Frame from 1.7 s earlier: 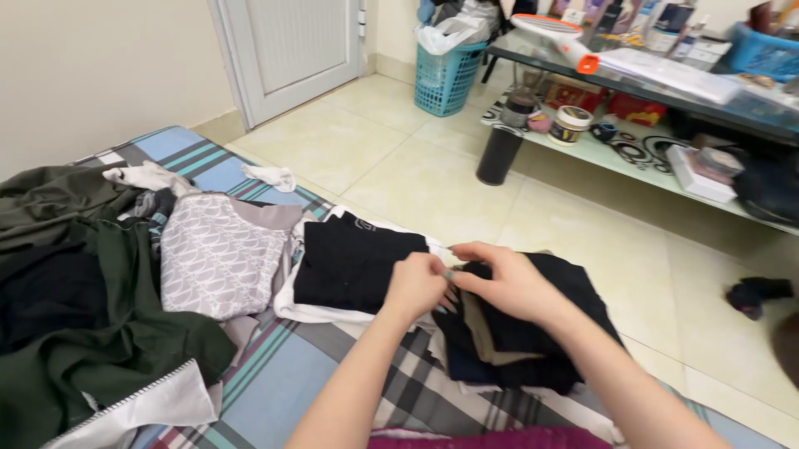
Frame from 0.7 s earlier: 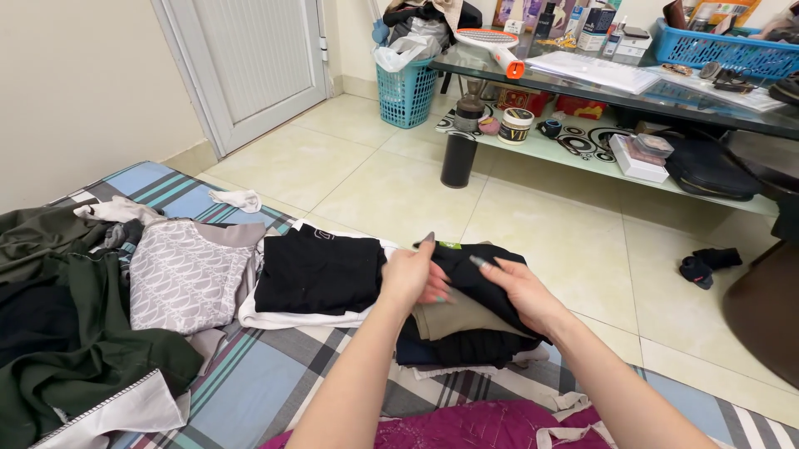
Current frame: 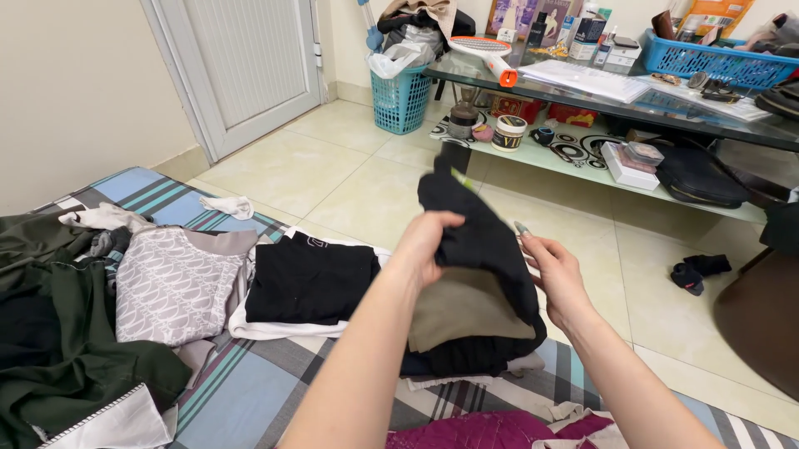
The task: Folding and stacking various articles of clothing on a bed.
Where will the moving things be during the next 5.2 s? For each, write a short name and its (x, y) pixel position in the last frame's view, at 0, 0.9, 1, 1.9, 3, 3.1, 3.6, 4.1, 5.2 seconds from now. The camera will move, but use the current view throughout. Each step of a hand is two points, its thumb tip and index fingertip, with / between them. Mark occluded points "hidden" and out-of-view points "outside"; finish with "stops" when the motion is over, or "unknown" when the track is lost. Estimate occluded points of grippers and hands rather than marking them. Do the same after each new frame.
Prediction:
black garment with green tag: (481, 237) (280, 250) (293, 267) stops
folded khaki garment: (462, 309) (462, 309) (462, 309) (452, 288) (465, 265) (461, 264) (467, 249) (424, 229) (293, 266)
left hand: (459, 218)/(468, 217) (276, 252)/(273, 233) (283, 281)/(258, 256) (410, 288)/(400, 323) (424, 239)/(443, 304) (422, 232)/(460, 300) (449, 231)/(455, 229) (385, 218)/(398, 219) (303, 281)/(277, 240)
right hand: (530, 238)/(523, 241) (352, 252)/(358, 238) (353, 275)/(368, 257) (439, 361)/(417, 289) (479, 267)/(465, 268) (473, 280)/(459, 274) (516, 248)/(503, 255) (459, 236)/(449, 229) (362, 266)/(369, 243)

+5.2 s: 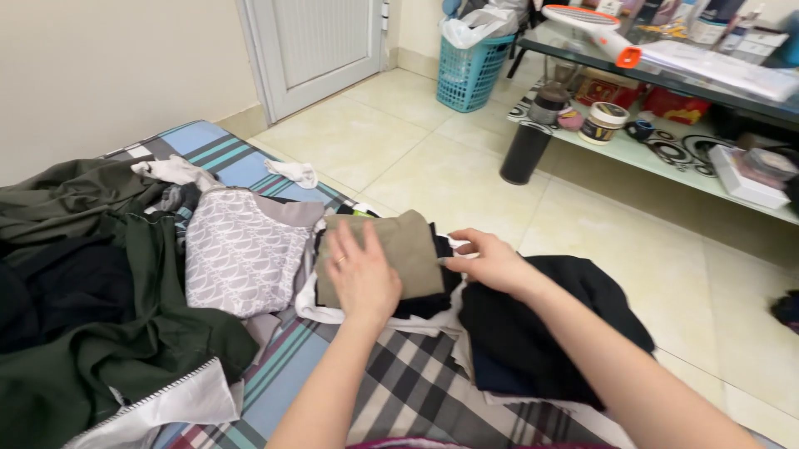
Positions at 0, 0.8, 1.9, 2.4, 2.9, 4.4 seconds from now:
folded khaki garment: (385, 256) (367, 273) stops
black elastic-waist garment: (556, 318) (567, 316) (529, 280) (470, 226) (382, 235) (369, 281)
navy and grey garment: (506, 375) (506, 375) (506, 375) (506, 375) (506, 375) (560, 323)
left hand: (382, 271)/(360, 223) (510, 271)/(503, 289) (490, 254)/(504, 257) (420, 211)/(442, 205) (332, 239)/(323, 230) (535, 290)/(517, 306)
right hand: (448, 263)/(452, 237) (573, 337)/(561, 273) (588, 266)/(605, 240) (525, 232)/(499, 228) (419, 236)/(437, 220) (521, 352)/(529, 297)

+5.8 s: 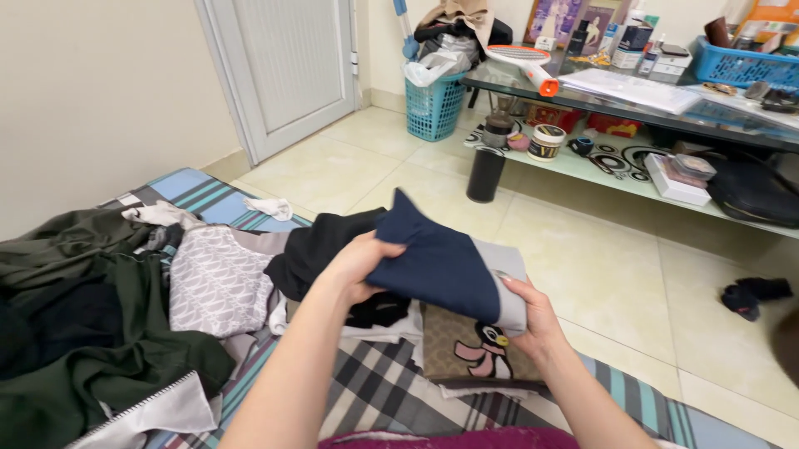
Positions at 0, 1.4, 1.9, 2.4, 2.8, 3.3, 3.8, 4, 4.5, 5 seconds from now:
navy and grey garment: (447, 266) (344, 252) stops
brown patterned penguin garment: (481, 347) (481, 347) (499, 323) (508, 316) (509, 310) (505, 321) (559, 258) (515, 276) (488, 325) (491, 320)
left hand: (402, 248)/(409, 234) (414, 305)/(408, 285) (447, 304)/(440, 325) (447, 301)/(400, 326) (477, 282)/(463, 302) (455, 328)/(457, 313) (507, 251)/(516, 236) (459, 272)/(461, 255) (432, 330)/(426, 314) (434, 333)/(425, 283)
right hand: (508, 280)/(499, 262) (448, 354)/(452, 303) (483, 346)/(477, 320) (497, 332)/(481, 318) (538, 304)/(495, 305) (530, 315)/(520, 312) (598, 294)/(536, 282) (547, 300)/(531, 297) (530, 330)/(527, 328) (536, 326)/(549, 328)

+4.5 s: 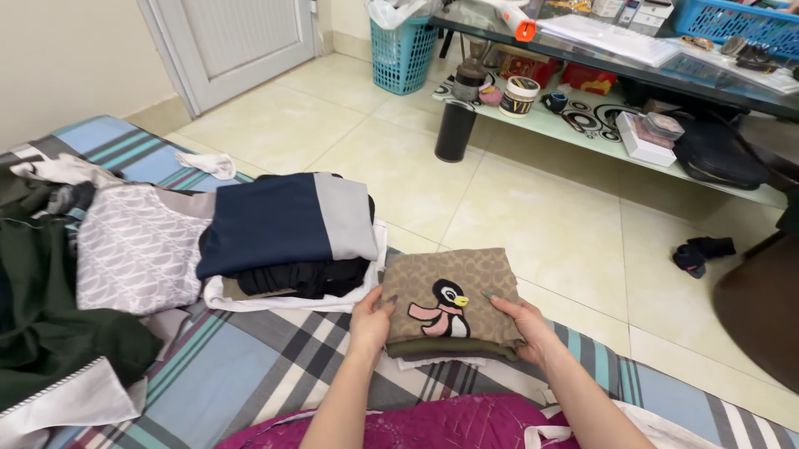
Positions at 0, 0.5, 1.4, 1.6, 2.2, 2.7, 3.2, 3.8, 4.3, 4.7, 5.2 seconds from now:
brown patterned penguin garment: (449, 297) (451, 291) (437, 285) (439, 288) (435, 286) (437, 289) (441, 290) (431, 284) (433, 287) (435, 290) (407, 260)
left hand: (395, 300)/(390, 283) (395, 304)/(386, 252) (488, 316)/(489, 290) (487, 307)/(486, 284) (479, 293)/(472, 278) (487, 318)/(475, 274) (497, 328)/(480, 273) (473, 291)/(463, 283) (478, 310)/(466, 282) (483, 342)/(466, 272) (439, 281)/(427, 277)
right hand: (495, 299)/(493, 296) (501, 294)/(514, 295) (522, 284)/(516, 305) (524, 281)/(510, 295) (506, 314)/(506, 330) (517, 291)/(511, 299) (502, 302)/(498, 311) (486, 320)/(487, 331) (486, 313)/(484, 328) (493, 305)/(484, 314) (519, 301)/(519, 305)

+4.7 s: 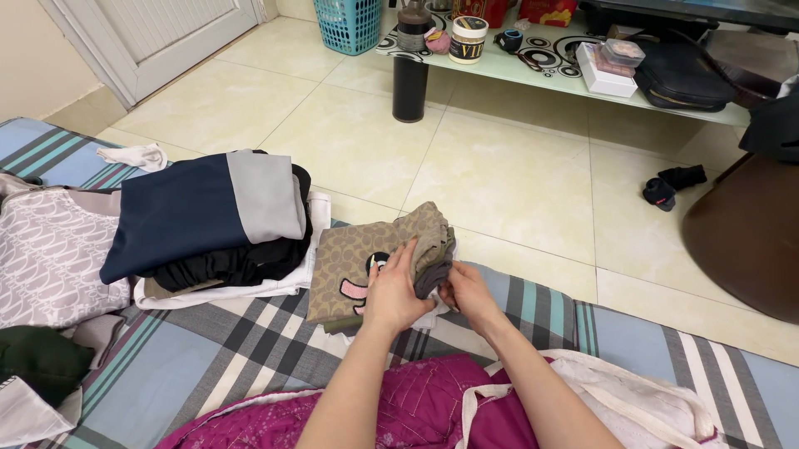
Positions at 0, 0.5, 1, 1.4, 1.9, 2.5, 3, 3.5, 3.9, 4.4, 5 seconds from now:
navy and grey garment: (207, 208) (207, 208) (207, 208) (207, 208) (207, 208) (207, 208) (207, 208) (207, 208) (207, 208) (211, 210) (234, 191)
brown patterned penguin garment: (377, 262) (342, 235) (384, 271) stops
left hand: (433, 307)/(413, 239) (382, 252)/(373, 250) (444, 352)/(453, 275) (402, 264)/(402, 242) (394, 272)/(379, 231) (393, 275)/(351, 239) (345, 216)/(336, 159) (306, 232)/(255, 177) (291, 239)/(281, 192) (284, 230)/(268, 187) (187, 246)/(261, 228)
right hand: (447, 268)/(439, 279) (474, 261)/(477, 265) (479, 254)/(490, 246) (428, 276)/(427, 249) (400, 255)/(416, 226) (403, 259)/(425, 228) (396, 258)/(417, 233) (329, 212)/(347, 186) (327, 203)/(338, 201) (309, 162)/(285, 198) (287, 160)/(287, 147)

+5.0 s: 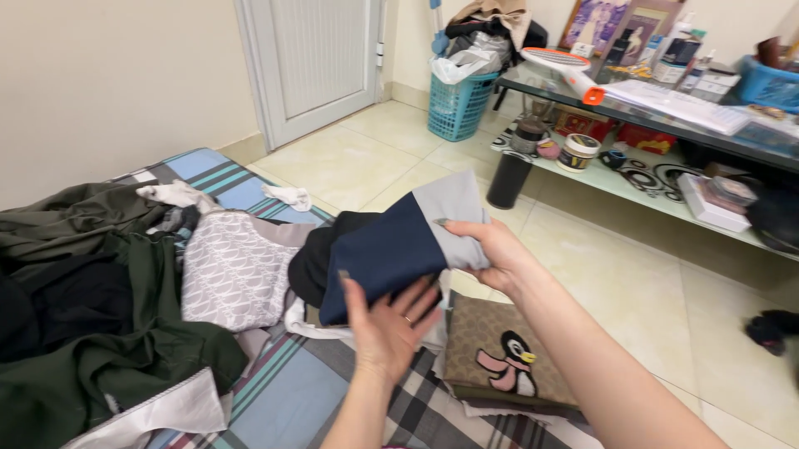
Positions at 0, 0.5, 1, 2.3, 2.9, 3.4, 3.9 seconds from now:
black elastic-waist garment: (318, 259) (318, 259) (318, 259) (373, 262) (364, 258) (358, 247) (369, 256)
navy and grey garment: (406, 243) (514, 339) (518, 333) (517, 342) stops
left hand: (347, 282)/(402, 277) (468, 350)/(480, 340) (481, 330)/(445, 321) (401, 290)/(385, 234) (372, 251)/(371, 245) (384, 256)/(370, 239) (419, 287)/(410, 261)
right hand: (450, 225)/(443, 212) (562, 346)/(557, 334) (576, 339)/(583, 328) (449, 272)/(446, 279) (435, 264)/(432, 293) (396, 241)/(395, 252) (412, 248)/(413, 255)

